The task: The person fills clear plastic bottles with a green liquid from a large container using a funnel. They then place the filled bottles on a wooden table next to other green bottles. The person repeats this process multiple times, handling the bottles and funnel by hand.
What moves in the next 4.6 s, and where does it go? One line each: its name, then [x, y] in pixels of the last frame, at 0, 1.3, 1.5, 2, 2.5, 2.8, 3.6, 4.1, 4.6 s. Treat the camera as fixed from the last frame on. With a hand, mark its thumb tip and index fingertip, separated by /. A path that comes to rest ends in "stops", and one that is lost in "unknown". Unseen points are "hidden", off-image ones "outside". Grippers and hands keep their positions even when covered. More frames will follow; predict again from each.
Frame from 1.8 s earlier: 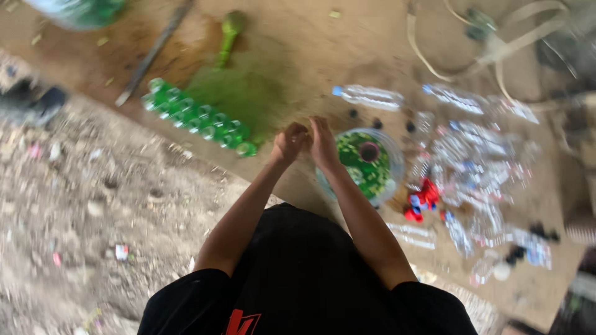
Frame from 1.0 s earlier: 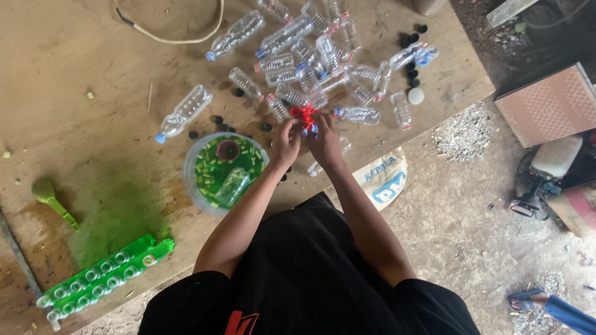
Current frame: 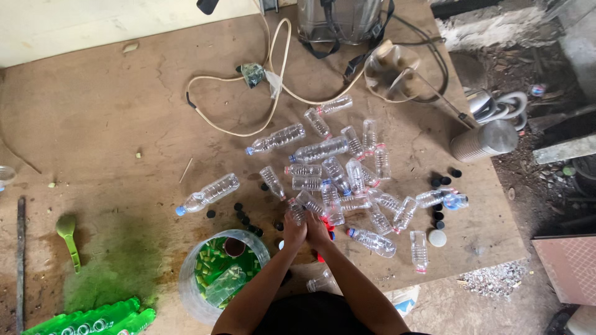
small clear plastic bottle: [297, 211] [193, 269] [203, 273] [212, 271] [218, 271] [217, 272] hidden hidden hidden
maroon funnel: [234, 247] [234, 247] [231, 240] [234, 237] [199, 262] [187, 282] [198, 277] [194, 281] [194, 275]
clear cut-bottle scoop: [225, 285] [225, 285] [225, 285] [225, 285] [225, 285] [225, 285] [224, 274] [224, 268] [198, 271]
left hand: [306, 216]/[290, 205] [183, 295]/[161, 286] [191, 297]/[169, 288] [198, 297]/[177, 286] [198, 294]/[187, 285] [202, 289]/[187, 281] [195, 293]/[183, 285] [191, 294]/[177, 287] [189, 287]/[178, 281]
right hand: [302, 226]/[304, 210] [225, 273]/[220, 266] [235, 267]/[234, 263] [232, 246]/[233, 243] [192, 283]/[187, 279] [177, 311]/[170, 308] [236, 280]/[221, 270] [227, 280]/[214, 261] [197, 271]/[195, 258]

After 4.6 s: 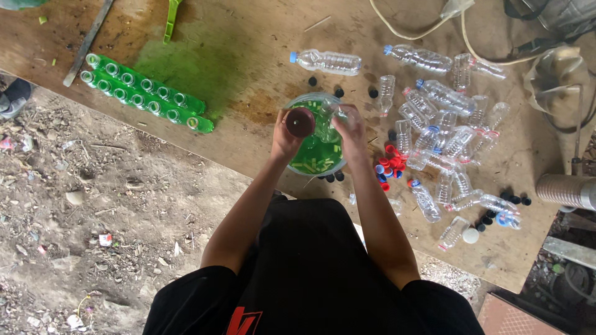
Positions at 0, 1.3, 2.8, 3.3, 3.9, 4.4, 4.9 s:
right hand: [333, 121]/[336, 109] [337, 126]/[337, 123] [350, 122]/[351, 120] [349, 122]/[350, 119] [351, 121]/[351, 116] [350, 118]/[351, 114] [347, 117]/[348, 112]

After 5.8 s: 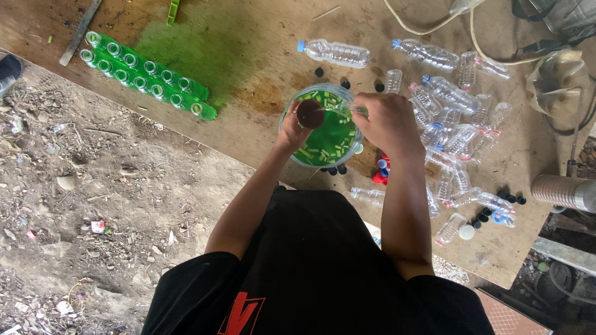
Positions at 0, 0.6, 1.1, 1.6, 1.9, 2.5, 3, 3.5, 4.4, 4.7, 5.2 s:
clear cut-bottle scoop: [344, 108] [343, 106] [340, 106] [338, 109] [343, 120] [320, 131] [320, 133] [328, 131] [342, 113] [339, 111] [337, 110]
left hand: [316, 121]/[317, 110] [316, 122]/[317, 109] [317, 122]/[316, 108] [317, 123]/[316, 110] [315, 122]/[313, 109] [312, 121]/[303, 105] stops
right hand: [355, 112]/[356, 107] [354, 110]/[353, 103] [350, 108]/[350, 103] [343, 110]/[344, 105] [338, 111]/[343, 101] [318, 140]/[331, 128] [318, 143]/[331, 129] [323, 134]/[326, 126] [344, 109]/[347, 108] stops

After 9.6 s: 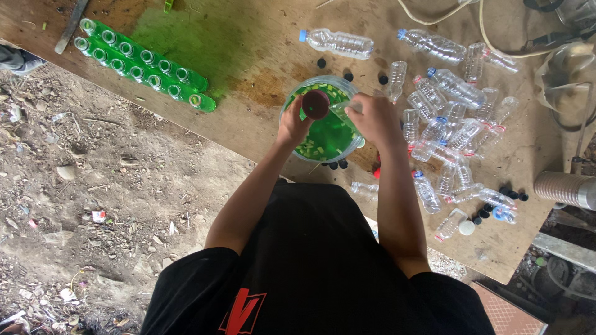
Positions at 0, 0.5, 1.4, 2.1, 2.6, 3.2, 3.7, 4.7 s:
small clear plastic bottle: [304, 114] [302, 115] [303, 115] [310, 112] [312, 116] [312, 118] [316, 116] [218, 108]
maroon funnel: [316, 104] [313, 105] [315, 107] [337, 98] [333, 116] [337, 114] [339, 133] [339, 133]
clear cut-bottle scoop: [345, 111] [334, 122] [312, 148] stops
left hand: [315, 115]/[302, 95] [314, 117]/[301, 97] [314, 117]/[305, 98] [319, 117]/[314, 103] [321, 119]/[313, 108] [322, 122]/[313, 111] [324, 121]/[318, 105] [205, 131]/[189, 112]
right hand: [347, 109]/[352, 104] [329, 127]/[337, 114] [323, 108]/[321, 105] [346, 103]/[343, 101] [340, 123]/[340, 115] [330, 130]/[333, 114] [313, 127]/[322, 103] [207, 123]/[199, 97]

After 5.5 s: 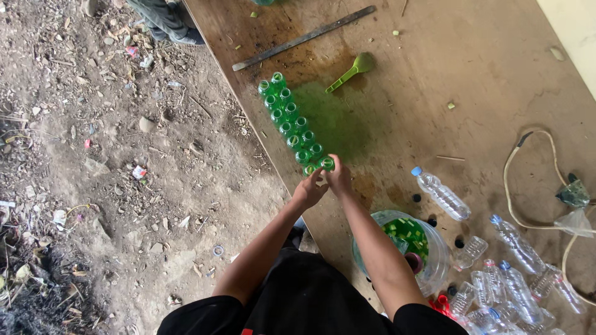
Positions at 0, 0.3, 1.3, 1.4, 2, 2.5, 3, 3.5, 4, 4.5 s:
left hand: [327, 187]/[320, 168] [327, 188]/[324, 172] [437, 286]/[440, 283] [449, 320]/[452, 318] outside outside outside outside outside outside
right hand: [323, 168]/[329, 155] [323, 168]/[329, 157] [453, 294]/[457, 286] [466, 334]/[470, 327] outside outside outside outside outside outside

